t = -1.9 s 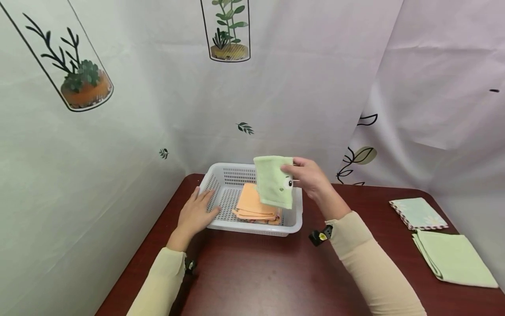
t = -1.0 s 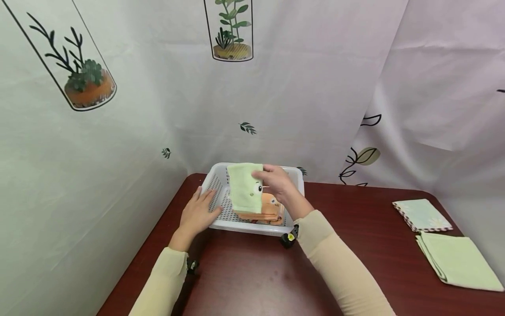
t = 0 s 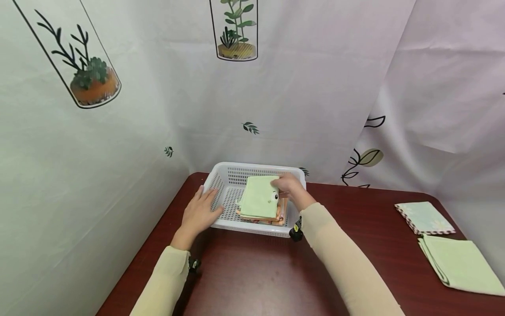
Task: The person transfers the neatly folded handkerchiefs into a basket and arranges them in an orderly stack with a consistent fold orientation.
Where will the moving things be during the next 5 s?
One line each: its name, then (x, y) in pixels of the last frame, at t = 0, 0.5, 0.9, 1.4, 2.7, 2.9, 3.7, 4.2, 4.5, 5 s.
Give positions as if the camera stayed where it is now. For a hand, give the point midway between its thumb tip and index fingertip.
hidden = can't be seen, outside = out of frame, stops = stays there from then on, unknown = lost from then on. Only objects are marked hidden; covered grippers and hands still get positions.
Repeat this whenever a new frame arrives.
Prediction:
right hand: (268, 184) (274, 172) (279, 169) (288, 169) (311, 173) (315, 175) (333, 179) (341, 181) (346, 185) (360, 192)

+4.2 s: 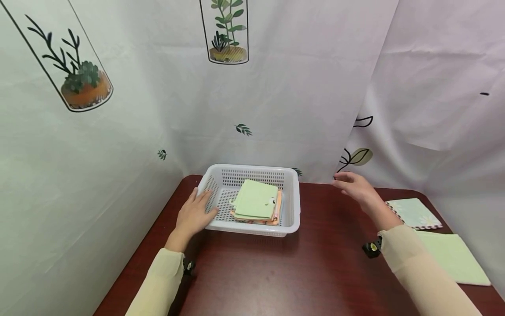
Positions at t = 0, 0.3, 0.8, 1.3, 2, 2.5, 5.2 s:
right hand: (332, 180) (337, 184) (350, 191) (365, 198) (380, 205) (391, 209) (438, 230)

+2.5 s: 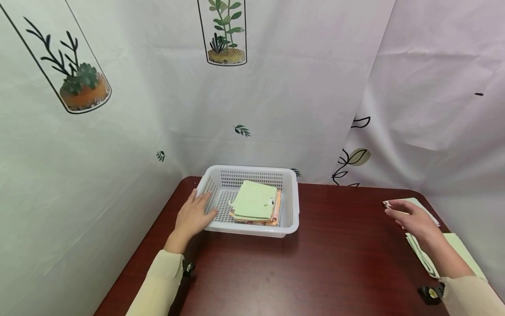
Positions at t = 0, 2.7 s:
right hand: (389, 209) (435, 229)

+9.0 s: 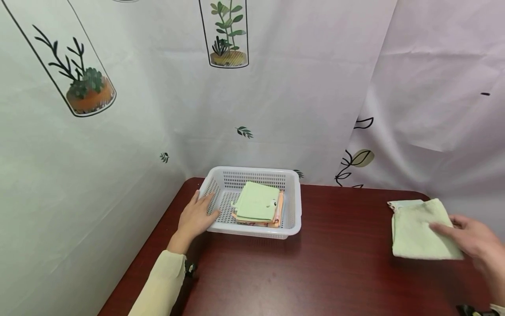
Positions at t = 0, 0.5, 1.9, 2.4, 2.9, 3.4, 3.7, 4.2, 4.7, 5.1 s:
plain light green folded handkerchief: (424, 231) (409, 224) hidden (381, 213) (372, 210) (362, 205) (354, 202) (344, 200) (334, 196) (326, 195)
right hand: (440, 223) (423, 216) unknown

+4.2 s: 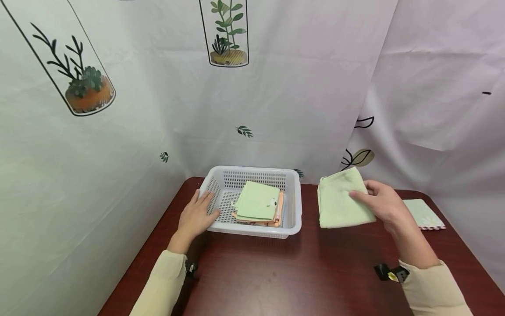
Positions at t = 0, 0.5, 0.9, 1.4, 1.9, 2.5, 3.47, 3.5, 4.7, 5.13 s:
plain light green folded handkerchief: (345, 199) (335, 196) (327, 194) (315, 193) (305, 192) (292, 189) (271, 189) (270, 189) (253, 192) (254, 198)
right hand: (349, 191) (340, 189) (332, 187) (319, 186) (309, 185) (297, 182) (275, 181) (274, 181) (256, 184) (262, 192)

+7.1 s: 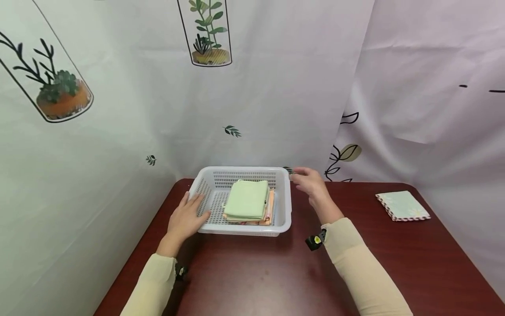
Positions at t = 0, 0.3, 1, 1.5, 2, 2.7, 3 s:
right hand: (290, 173) (299, 173) (315, 174) (326, 176) (338, 177) (358, 181) (367, 183)

